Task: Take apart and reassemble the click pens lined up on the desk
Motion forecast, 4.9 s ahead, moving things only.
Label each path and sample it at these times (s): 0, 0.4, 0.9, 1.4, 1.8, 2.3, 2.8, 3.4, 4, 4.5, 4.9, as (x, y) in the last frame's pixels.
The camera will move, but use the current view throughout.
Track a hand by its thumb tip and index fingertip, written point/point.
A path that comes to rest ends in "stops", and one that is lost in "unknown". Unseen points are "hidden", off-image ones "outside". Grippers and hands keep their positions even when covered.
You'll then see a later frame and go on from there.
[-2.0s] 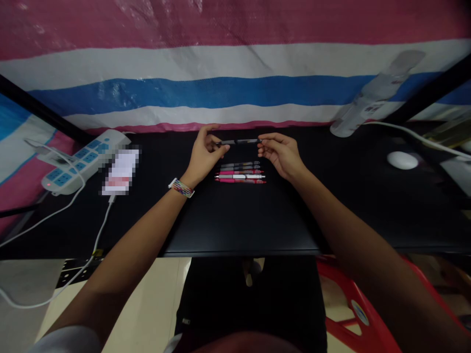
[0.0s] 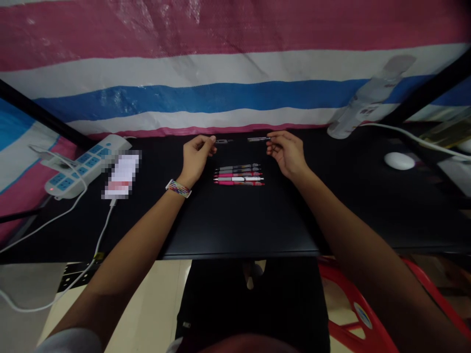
left hand: (217, 133)/(214, 146) (228, 144)/(220, 147) (227, 144)/(224, 138) (229, 149)/(224, 139) (231, 152)/(229, 148) (229, 150)/(227, 145) stops
right hand: (267, 140)/(267, 136) (257, 144)/(256, 142) (255, 146)/(255, 143) (255, 145)/(256, 143) (258, 146)/(258, 145) (262, 138)/(253, 136) (260, 136)/(255, 135) (262, 134)/(255, 134) (262, 131)/(257, 132) (263, 131)/(257, 131) (260, 135)/(257, 131)

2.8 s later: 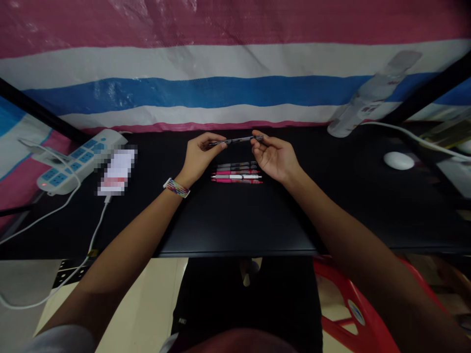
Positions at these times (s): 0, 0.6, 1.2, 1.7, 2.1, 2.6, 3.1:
right hand: (259, 134)/(255, 132) (261, 131)/(254, 131) (261, 128)/(256, 129) (263, 128)/(256, 128) (259, 133)/(257, 127) (258, 132)/(257, 129) (252, 140)/(248, 138)

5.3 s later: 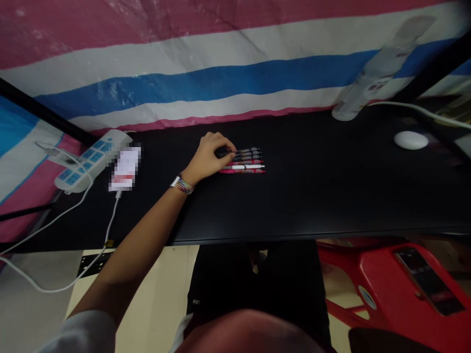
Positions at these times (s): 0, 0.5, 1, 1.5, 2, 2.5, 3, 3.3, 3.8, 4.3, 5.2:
pink-red click pen: (242, 172) (245, 172) (245, 149) (240, 141) (239, 136) (239, 135) (239, 134) (238, 134) (239, 130) stops
left hand: (233, 156)/(235, 154) (244, 174)/(243, 172) (239, 155)/(238, 155) (236, 141)/(237, 143) (230, 136)/(229, 138) (226, 131)/(226, 140) (227, 133)/(225, 138) (221, 126)/(219, 144) (217, 133)/(215, 129) (217, 135)/(214, 129) (216, 125)/(215, 135)

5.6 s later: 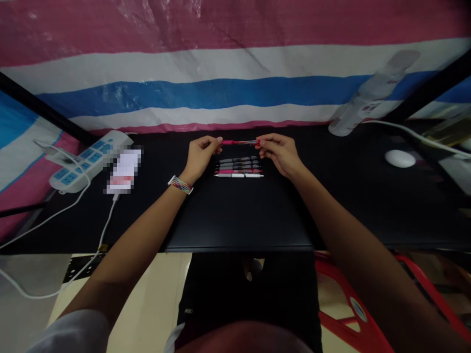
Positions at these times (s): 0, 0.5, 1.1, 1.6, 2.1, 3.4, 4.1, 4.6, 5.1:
left hand: (224, 135)/(221, 148) (225, 143)/(223, 144) (226, 142)/(223, 138) (227, 143)/(226, 134) (228, 146)/(228, 142) (231, 145)/(227, 138) stops
right hand: (257, 143)/(257, 140) (254, 141)/(255, 141) (254, 140)/(256, 141) (254, 140)/(255, 140) (253, 141)/(255, 141) (265, 132)/(256, 129) (265, 131)/(258, 130) (269, 126)/(260, 127) (267, 127)/(260, 127)

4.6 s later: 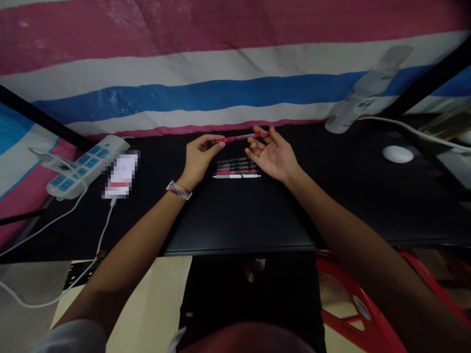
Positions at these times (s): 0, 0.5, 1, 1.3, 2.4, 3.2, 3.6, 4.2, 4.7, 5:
pink-red click pen: (238, 137) (238, 138) (238, 138) (238, 138) (234, 144) (235, 157) stops
left hand: (227, 143)/(222, 138) (226, 143)/(222, 138) (227, 145)/(224, 140) (226, 145)/(224, 140) (224, 149)/(223, 143) (222, 157)/(226, 157) (220, 157)/(227, 158) (223, 151)/(227, 151) stops
right hand: (265, 126)/(255, 127) (262, 127)/(255, 127) (266, 129)/(259, 127) (268, 128)/(259, 126) (253, 140)/(251, 139) (251, 155)/(245, 157) (251, 155)/(245, 158) (251, 151)/(244, 147) (248, 153)/(240, 151) (242, 159)/(236, 163)

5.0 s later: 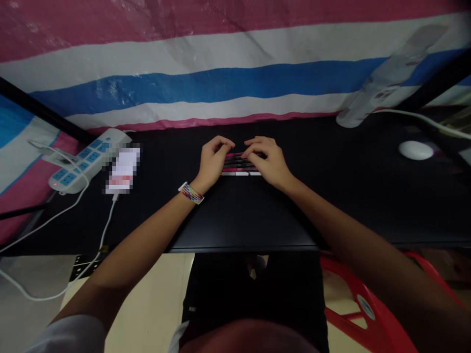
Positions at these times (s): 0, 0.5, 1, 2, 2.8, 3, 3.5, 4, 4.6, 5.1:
white click pen with gray grip: (241, 174) (241, 181) (246, 149) (238, 136) (241, 134) (243, 134) (245, 131) (247, 129) (247, 130) (243, 138)
left hand: (228, 145)/(234, 147) (226, 143)/(231, 145) (240, 143)/(241, 146) (232, 137)/(228, 137) (230, 134)/(223, 136) (225, 130)/(221, 141) (216, 131)/(215, 130) (216, 126)/(214, 136) (215, 126)/(213, 137) (227, 133)/(221, 146)
right hand: (248, 154)/(241, 158) (236, 182)/(235, 180) (249, 150)/(244, 153) (256, 136)/(257, 133) (261, 135)/(261, 132) (261, 134)/(262, 131) (270, 132)/(268, 128) (276, 130)/(275, 126) (279, 130)/(277, 126) (260, 138)/(260, 135)

